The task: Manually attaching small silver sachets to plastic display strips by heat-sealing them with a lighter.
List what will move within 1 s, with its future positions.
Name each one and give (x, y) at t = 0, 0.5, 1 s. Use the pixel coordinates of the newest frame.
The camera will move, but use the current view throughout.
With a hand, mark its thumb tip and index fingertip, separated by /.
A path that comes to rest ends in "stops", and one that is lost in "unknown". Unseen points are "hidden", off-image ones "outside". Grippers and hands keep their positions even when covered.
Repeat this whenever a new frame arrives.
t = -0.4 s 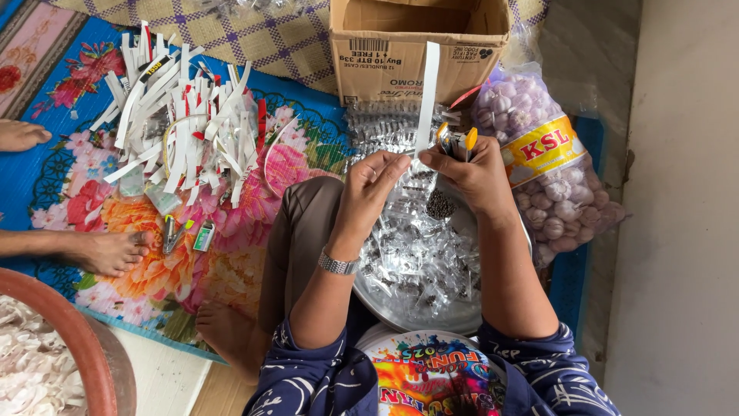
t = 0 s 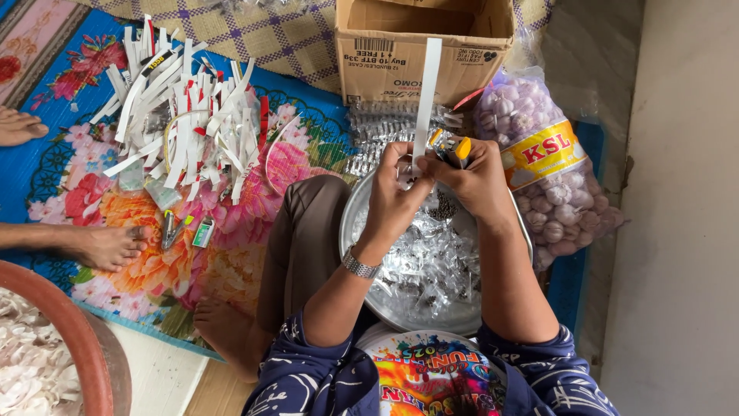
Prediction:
long white display strip: (427, 98) (452, 86) (449, 89)
yellow and metal stapler: (451, 148) (472, 138) (467, 147)
small silvery sachet: (409, 173) (427, 174) (411, 173)
left hand: (432, 175)/(421, 152) (426, 189)/(424, 172) (426, 174)/(427, 171)
right hand: (420, 166)/(430, 173) (434, 157)/(448, 161) (426, 162)/(442, 167)

